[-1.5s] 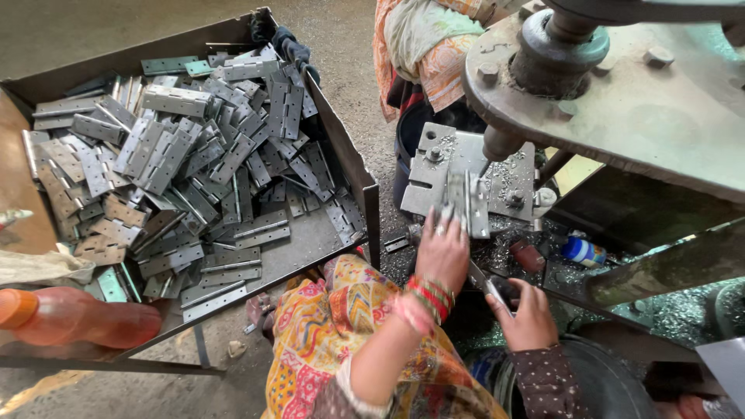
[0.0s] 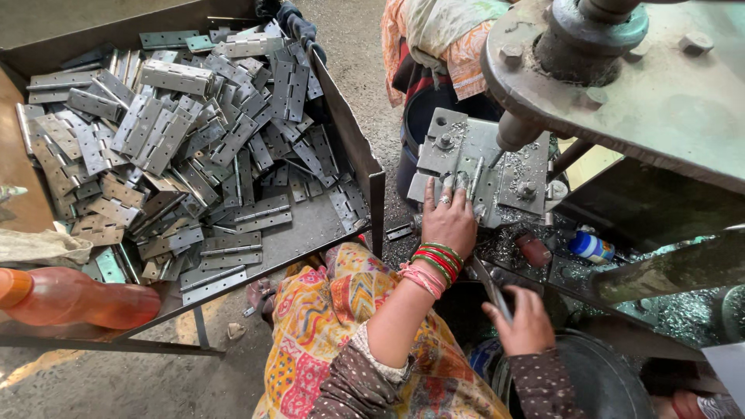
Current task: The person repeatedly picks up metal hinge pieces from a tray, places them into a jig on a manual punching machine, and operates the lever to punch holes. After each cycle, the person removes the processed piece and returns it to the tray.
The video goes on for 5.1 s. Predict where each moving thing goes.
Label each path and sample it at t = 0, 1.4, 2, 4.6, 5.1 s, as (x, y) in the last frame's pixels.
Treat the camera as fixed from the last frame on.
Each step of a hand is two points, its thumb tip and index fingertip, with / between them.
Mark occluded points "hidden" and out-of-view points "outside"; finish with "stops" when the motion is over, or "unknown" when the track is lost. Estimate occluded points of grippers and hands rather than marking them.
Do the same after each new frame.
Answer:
steel butt hinge: (475, 189) (473, 179) (477, 160) (480, 145) (480, 145)
left hand: (469, 212)/(462, 199) (464, 205)/(463, 190) (463, 195)/(464, 189) (230, 214)/(218, 203) (285, 227)/(280, 211)
right hand: (487, 310)/(510, 292) (483, 319)/(508, 314) (480, 317)/(505, 311) (505, 294)/(519, 283) (508, 298)/(521, 281)

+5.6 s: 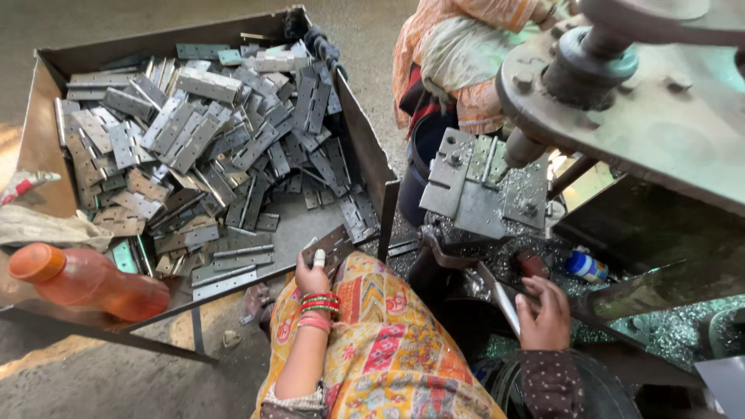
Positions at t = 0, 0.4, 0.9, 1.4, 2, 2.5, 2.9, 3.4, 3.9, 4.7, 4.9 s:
steel butt hinge: (328, 251) (331, 249) (328, 249) (332, 245) (334, 237) (332, 236) (333, 234) (337, 240) (338, 241) (329, 250) (332, 254)
right hand: (520, 298)/(526, 282) (526, 301)/(527, 283) (527, 304)/(526, 285) (527, 304)/(534, 281) (530, 297)/(543, 276) (527, 302)/(539, 281) (530, 307)/(543, 285) stops

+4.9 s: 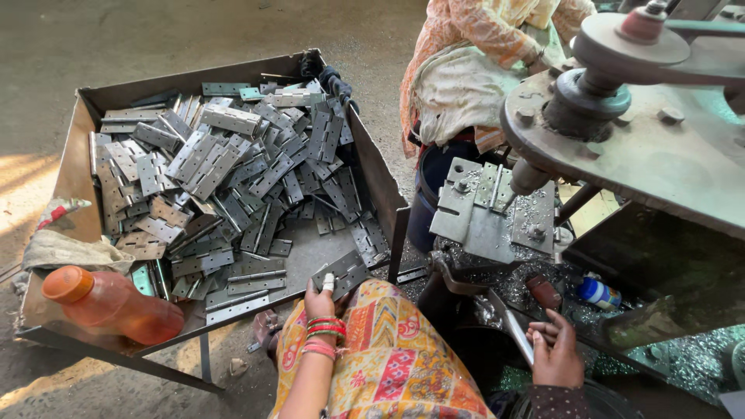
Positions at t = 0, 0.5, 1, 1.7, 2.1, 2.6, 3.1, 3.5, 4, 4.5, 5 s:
steel butt hinge: (341, 276) (429, 255) (501, 221) (490, 229) (489, 228) (493, 222) (493, 227) (489, 205) (498, 199) (499, 186) (498, 203)
bent metal machine lever: (519, 336) (527, 329) (526, 332) (523, 336) (521, 329) (520, 326) (505, 347) (497, 340) (500, 342) (512, 333) (521, 330)
left hand: (329, 275)/(326, 271) (412, 273)/(418, 254) (505, 271)/(511, 239) (468, 307)/(477, 282) (494, 274)/(483, 246) (489, 249)/(482, 234) (485, 248)/(481, 240) (485, 232)/(479, 221) (489, 223)/(488, 215) (488, 209)/(487, 199) (489, 228)/(492, 218)
right hand: (537, 334)/(549, 313) (544, 327)/(555, 306) (541, 327)/(551, 307) (542, 321)/(544, 315) (542, 320)/(539, 320) (535, 324)/(535, 322) (520, 345)/(524, 345) (513, 341)/(513, 343) (512, 345)/(517, 340) (524, 336)/(526, 336) (545, 326)/(547, 328)

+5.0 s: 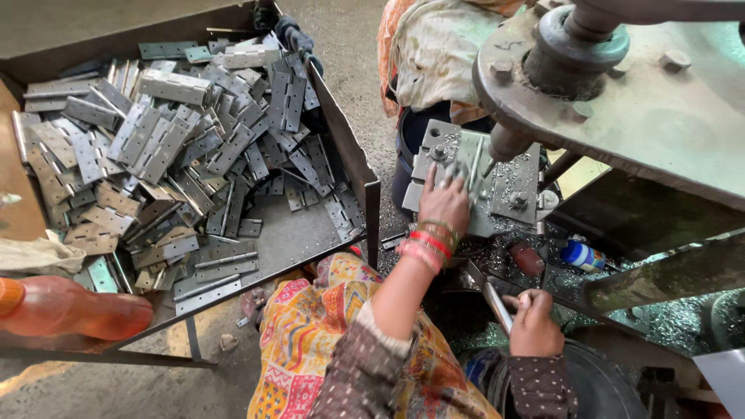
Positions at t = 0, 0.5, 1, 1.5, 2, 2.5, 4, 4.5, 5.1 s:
steel butt hinge: (474, 172) (467, 228) (442, 190) (466, 198) (465, 195) (465, 181) (469, 150) stops
bent metal machine lever: (498, 307) (497, 310) (498, 307) (491, 307) (485, 316) (477, 316) (479, 306) (513, 305) (501, 304)
left hand: (463, 202)/(467, 191) (473, 236)/(468, 232) (448, 214)/(431, 188) (465, 227)/(455, 205) (458, 219)/(453, 203) (455, 213)/(451, 201) (467, 186)/(464, 171) (429, 330)/(425, 289) (212, 253)/(219, 225)
right hand: (522, 303)/(525, 304) (528, 298)/(529, 300) (523, 302)/(523, 302) (514, 304)/(517, 302) (500, 314)/(505, 312) (491, 322)/(492, 323) (496, 313)/(497, 315) (525, 303)/(526, 305) unknown

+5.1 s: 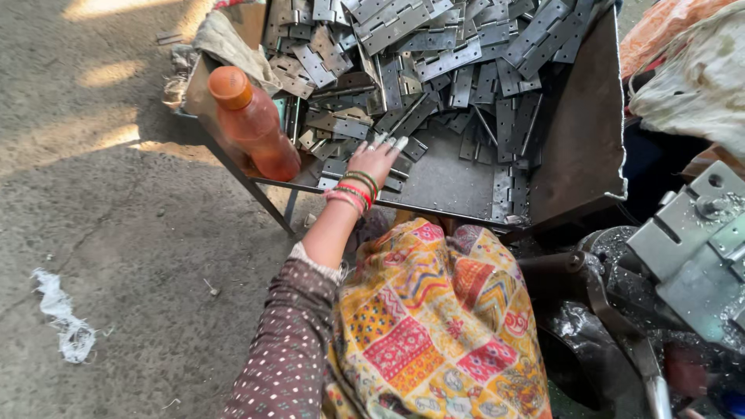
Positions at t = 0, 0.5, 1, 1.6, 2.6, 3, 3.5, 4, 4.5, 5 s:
steel butt hinge: (378, 171) (378, 169) (527, 180) (600, 193) (739, 280) (734, 284) outside outside outside outside
bent metal machine lever: (662, 406) (657, 400) (658, 409) (663, 398) (638, 390) (601, 387) (598, 372) (594, 369) (599, 370) (584, 368)
left hand: (379, 163)/(401, 140) (374, 157)/(395, 144) (501, 168)/(506, 133) (580, 180)/(570, 157) (718, 298)/(706, 262) (691, 298)/(688, 272) (687, 277)/(688, 260) (702, 270)/(696, 261) (713, 249)/(711, 243) (715, 248)/(708, 244)

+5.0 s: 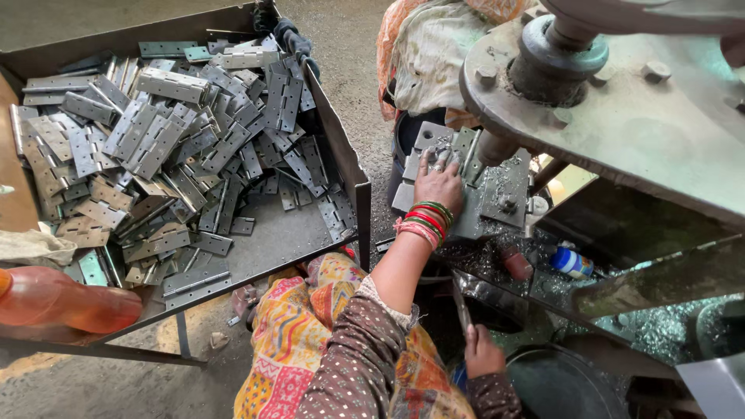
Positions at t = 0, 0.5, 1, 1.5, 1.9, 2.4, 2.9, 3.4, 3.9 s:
steel butt hinge: (468, 157) (460, 218) (438, 207) (448, 200) (463, 203) (454, 209) (455, 183) (460, 170) (466, 153)
bent metal machine lever: (463, 314) (485, 313) (483, 313) (486, 315) (485, 309) (467, 322) (464, 314) (462, 316) (470, 308)
left hand: (457, 183)/(457, 181) (452, 244)/(451, 231) (442, 215)/(425, 202) (453, 220)/(439, 192) (465, 229)/(454, 214) (446, 229)/(443, 217) (443, 216)/(441, 200) (449, 202)/(449, 192) (455, 180)/(455, 178)
right hand: (472, 323)/(475, 326) (498, 296)/(508, 288) (500, 302)/(509, 293) (502, 300)/(512, 290) (492, 305)/(508, 295) (460, 331)/(481, 322) (452, 331)/(472, 325) (451, 331)/(470, 327) (457, 325)/(480, 323)

